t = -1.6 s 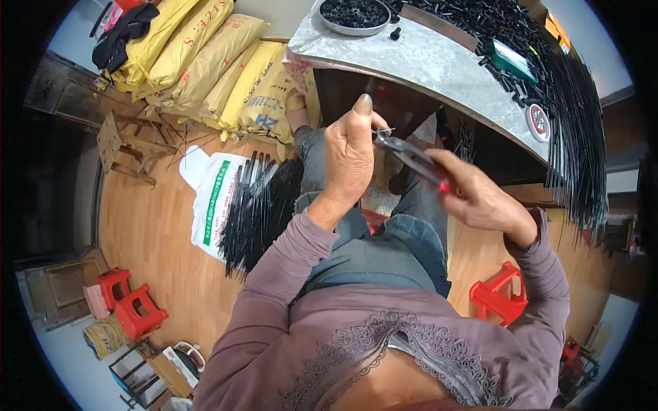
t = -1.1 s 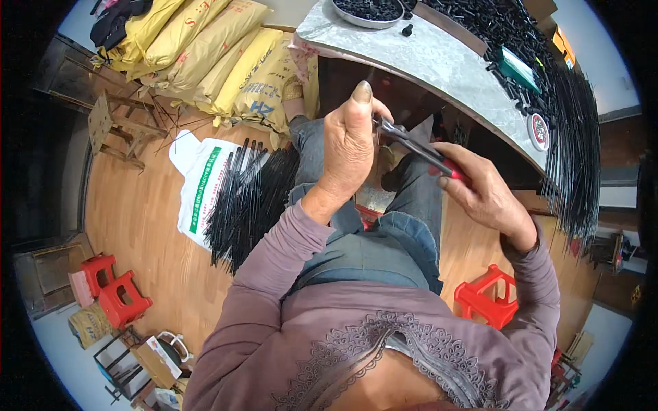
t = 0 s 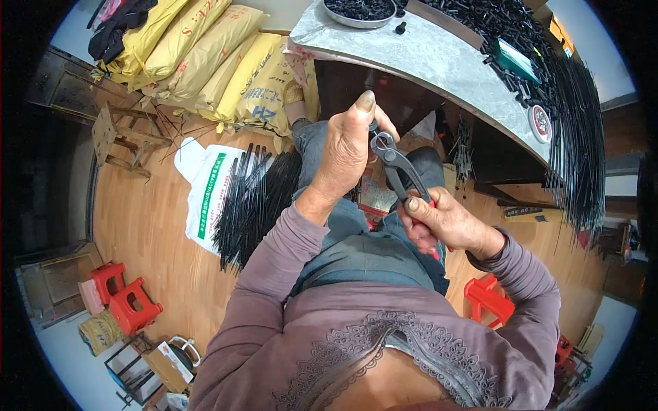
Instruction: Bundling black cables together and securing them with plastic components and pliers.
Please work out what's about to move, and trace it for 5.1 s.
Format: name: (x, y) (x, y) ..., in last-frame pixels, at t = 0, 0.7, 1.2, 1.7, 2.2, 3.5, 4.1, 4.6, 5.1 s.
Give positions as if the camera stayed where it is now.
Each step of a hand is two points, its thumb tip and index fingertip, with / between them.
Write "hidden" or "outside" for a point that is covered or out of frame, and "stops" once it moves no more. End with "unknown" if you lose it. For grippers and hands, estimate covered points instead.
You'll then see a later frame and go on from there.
red-handled pincer pliers: (409, 188) (543, 107) (541, 97) (503, 93) (402, 85) (412, 92) (413, 95) (394, 133) (419, 182)
capped bundle of black ribs: (371, 142) (396, 153) (402, 152) (405, 152) (355, 123) (367, 128) (369, 131) (349, 157) (356, 154)
left hand: (361, 94)/(389, 141) (364, 73)/(401, 111) (348, 67)/(387, 96) (397, 111)/(412, 98) (344, 110)/(367, 93) (359, 113)/(380, 95) (358, 115)/(381, 98) (322, 92)/(367, 115) (335, 89)/(378, 133)
right hand: (409, 199)/(410, 227) (544, 118)/(548, 118) (542, 109)/(545, 113) (487, 91)/(483, 106) (372, 104)/(364, 112) (381, 107)/(372, 113) (381, 109)/(374, 115) (378, 152)/(363, 133) (409, 204)/(394, 201)

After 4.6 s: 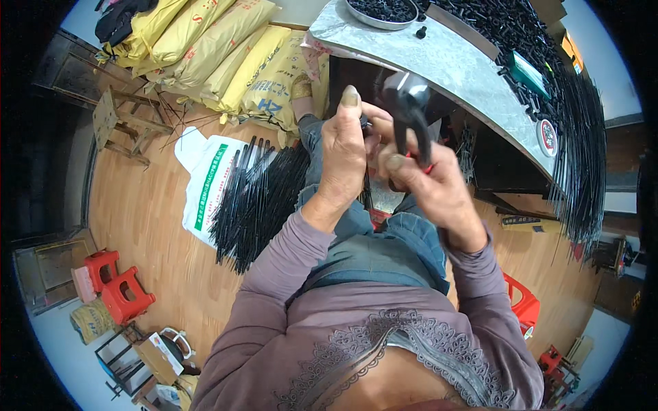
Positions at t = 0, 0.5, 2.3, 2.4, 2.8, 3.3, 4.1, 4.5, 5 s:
red-handled pincer pliers: (413, 139) (433, 188) (497, 104) (501, 105) (504, 112) stops
capped bundle of black ribs: (367, 159) (374, 157) hidden (179, 83) (257, 183) (275, 172) (266, 178) hidden hidden
loose bundle of black ribs: hidden hidden hidden hidden hidden (570, 143) (577, 134) (598, 113) (574, 22)
left hand: (346, 92)/(387, 118) (359, 90)/(396, 137) unknown
right hand: (397, 157)/(383, 137) (424, 211)/(408, 206) (481, 110)/(499, 111) (486, 109)/(503, 112) (557, 128)/(566, 132) (557, 138)/(561, 141) (573, 130)/(576, 132) (596, 110)/(594, 118) unknown

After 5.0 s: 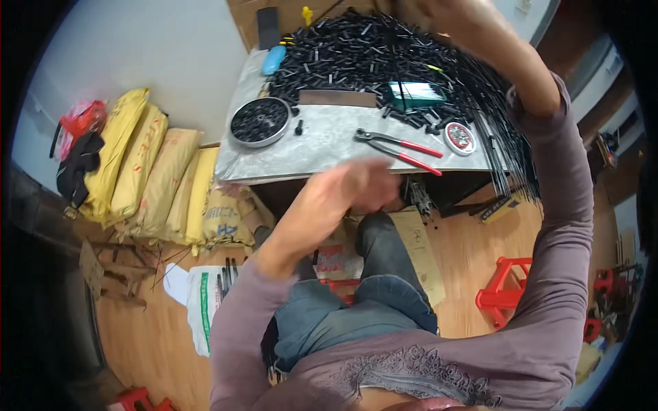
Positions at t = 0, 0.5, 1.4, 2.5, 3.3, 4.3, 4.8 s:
loose bundle of black ribs: (397, 26) (273, 44) (302, 37) (346, 93) (366, 100) (352, 71) (391, 89)
left hand: (357, 168)/(388, 170) (188, 18)/(243, 5) (334, 3)/(322, 6) (296, 4)/(333, 18) (344, 24)/(346, 40) (336, 1)/(358, 29) (320, 21)/(372, 33)
right hand: outside (317, 47)/(307, 18) (291, 74)/(296, 81) (335, 128)/(331, 111) (357, 102)/(352, 104) (482, 54)/(485, 70) (383, 103)/(374, 98)

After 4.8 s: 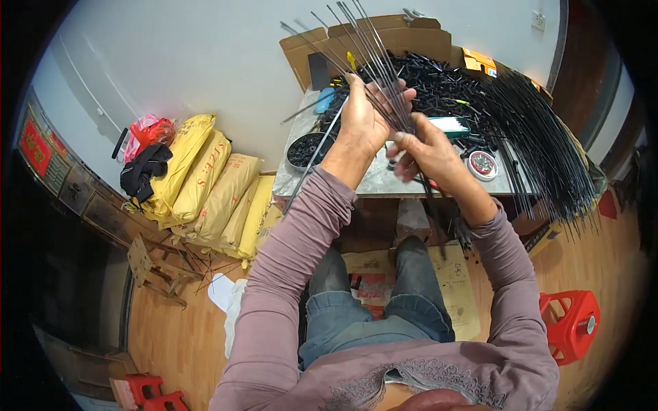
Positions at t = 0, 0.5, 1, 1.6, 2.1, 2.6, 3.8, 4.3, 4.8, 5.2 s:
loose bundle of black ribs: (405, 123) (395, 134) (393, 129) (407, 130) (400, 131) (365, 123) (374, 179) (378, 155) (376, 167) (370, 152)
single black rib: hidden hidden hidden (430, 128) (462, 140) (534, 80) hidden hidden hidden hidden
left hand: (350, 73)/(389, 79) (371, 87)/(395, 99) (385, 94)/(394, 91) (402, 101)/(409, 96) (399, 106)/(407, 101) (373, 110)/(383, 105) (384, 198)/(392, 200) (381, 185)/(356, 168) (381, 209)/(387, 159) (371, 142)/(376, 118)
right hand: (396, 134)/(393, 131) (391, 155)/(393, 151) (425, 143)/(419, 146) (425, 145)/(425, 145) (452, 128)/(449, 132) (530, 74)/(532, 76) (391, 128)/(373, 109) (368, 128)/(359, 131) (365, 162)/(357, 165) (360, 164)/(353, 163)

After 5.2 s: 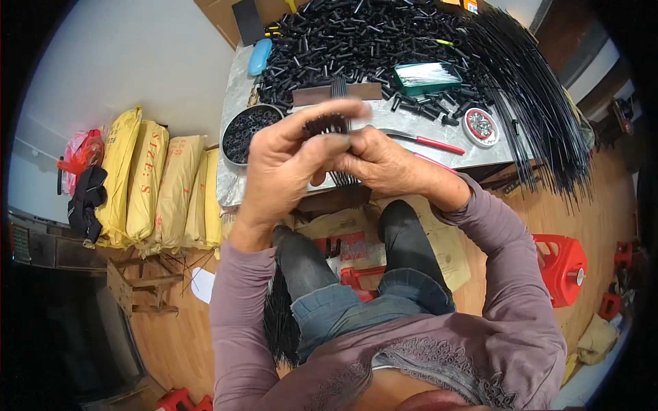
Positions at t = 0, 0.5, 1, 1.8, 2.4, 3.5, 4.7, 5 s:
thin silver wire: hidden (426, 77) hidden hidden (361, 100) (350, 106) (286, 106) (340, 72)
left hand: (339, 140)/(338, 90) (341, 118)/(353, 109) (334, 116)/(345, 107) (339, 115)/(350, 108) (345, 111)/(357, 112) (353, 133)/(360, 120) (365, 194)/(367, 146) (366, 189)/(355, 130)
right hand: (323, 169)/(311, 164) (430, 74)/(433, 73) (418, 42)/(417, 40) (390, 86)/(391, 83) (377, 104)/(360, 92) (355, 115)/(363, 96) (294, 105)/(300, 93) (368, 28)/(359, 21)

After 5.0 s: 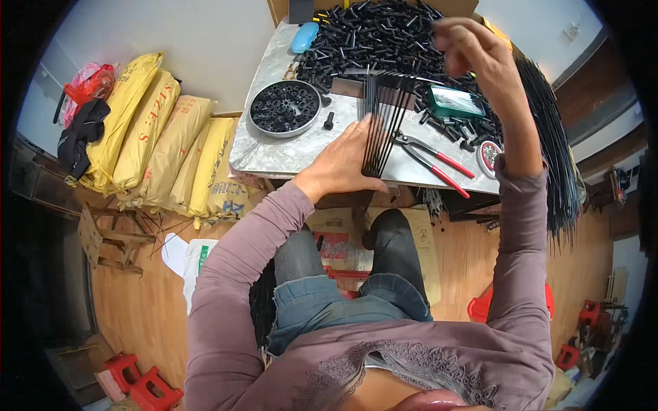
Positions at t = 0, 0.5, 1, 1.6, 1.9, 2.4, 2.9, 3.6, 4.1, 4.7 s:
loose bundle of black ribs: (377, 149) (378, 148) (382, 165) (380, 164) (379, 165) (370, 160) (369, 165) (367, 164) (374, 169) hidden
thin silver wire: (391, 75) (395, 64) (447, 103) (419, 113) (416, 114) (386, 117) (384, 138) (383, 144) (403, 159) hidden
thin silver wire: hidden hidden hidden hidden hidden (457, 101) (421, 80) (375, 83) stops
right hand: (443, 48)/(434, 39) (456, 100)/(457, 97) (395, 77)/(398, 75) (442, 80)/(445, 77) (443, 72)/(446, 71) (459, 101)/(460, 100) (429, 84)/(428, 80) (380, 86)/(382, 83) (380, 84)/(384, 83) (388, 87)/(383, 81)

